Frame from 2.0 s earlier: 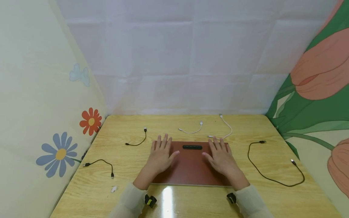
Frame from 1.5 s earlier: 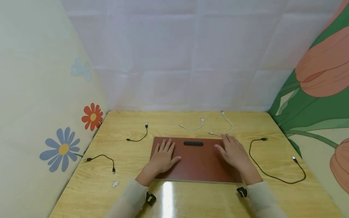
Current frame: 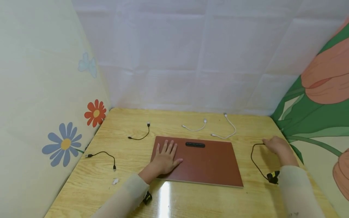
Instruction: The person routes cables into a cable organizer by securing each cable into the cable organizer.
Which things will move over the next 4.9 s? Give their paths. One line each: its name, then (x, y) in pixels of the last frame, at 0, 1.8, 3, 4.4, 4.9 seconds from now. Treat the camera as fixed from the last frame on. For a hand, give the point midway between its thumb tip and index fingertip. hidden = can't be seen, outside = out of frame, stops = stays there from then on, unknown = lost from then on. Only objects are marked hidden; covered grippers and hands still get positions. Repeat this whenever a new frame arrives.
long black USB cable: (266, 177) (267, 178) (256, 174) (231, 174) (226, 177)
right hand: (271, 146) (261, 135) (244, 130) (213, 135) (209, 136)

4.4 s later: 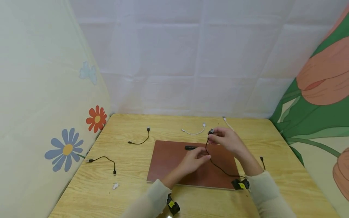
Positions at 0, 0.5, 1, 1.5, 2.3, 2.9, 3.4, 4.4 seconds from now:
long black USB cable: (229, 175) (225, 179) (223, 181) (223, 182) (221, 182) (221, 183) (221, 184) (225, 186)
left hand: (213, 156) (210, 162) (207, 166) (206, 168) (204, 170) (203, 169) (203, 170) (206, 168)
right hand: (211, 137) (208, 138) (205, 141) (205, 144) (203, 146) (204, 147) (204, 147) (217, 140)

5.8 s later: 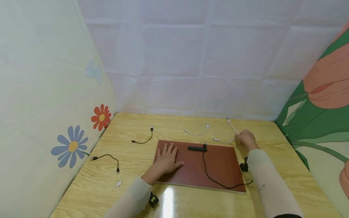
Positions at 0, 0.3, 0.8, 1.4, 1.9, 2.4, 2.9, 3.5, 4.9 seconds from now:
longer white USB cable: (238, 134) (238, 134) (238, 134) (239, 125) (238, 123) (233, 124) (226, 130) (222, 135) (207, 148)
right hand: (242, 140) (241, 140) (243, 141) (240, 126) (239, 122) (235, 124) (227, 130) (223, 133) (218, 118)

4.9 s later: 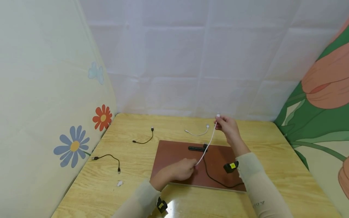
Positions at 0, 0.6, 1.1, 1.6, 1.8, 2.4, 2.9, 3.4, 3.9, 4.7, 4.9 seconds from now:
longer white USB cable: (207, 147) (208, 149) (205, 156) (200, 163) (197, 166) stops
left hand: (197, 171) (194, 167) (194, 168) (196, 168) (194, 170) (198, 174) (200, 175) (200, 176) (199, 177) stops
right hand: (218, 118) (214, 123) (208, 132) (204, 139) (204, 141) (203, 145) stops

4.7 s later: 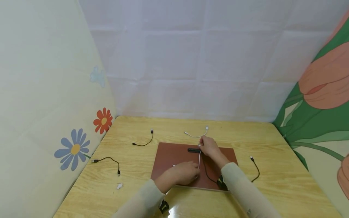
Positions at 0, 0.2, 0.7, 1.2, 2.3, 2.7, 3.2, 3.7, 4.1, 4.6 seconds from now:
longer white USB cable: (198, 169) (198, 170) (201, 172) (203, 174) (206, 175) stops
left hand: (199, 179) (198, 180) (202, 189) (202, 195) (196, 180) (187, 165) (185, 166) unknown
right hand: (202, 146) (202, 146) (201, 146) (201, 146) (208, 138) (213, 135) stops

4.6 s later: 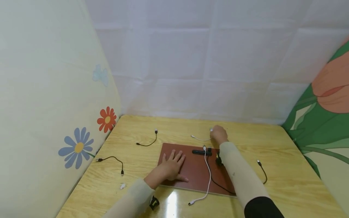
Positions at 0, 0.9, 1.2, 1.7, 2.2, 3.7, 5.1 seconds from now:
short thin white USB cable: (204, 140) (208, 130) (212, 124) (206, 127) (199, 136) (199, 160) (201, 163)
right hand: (217, 136) (212, 118) (212, 113) (208, 111) (203, 119) (202, 148) (202, 149)

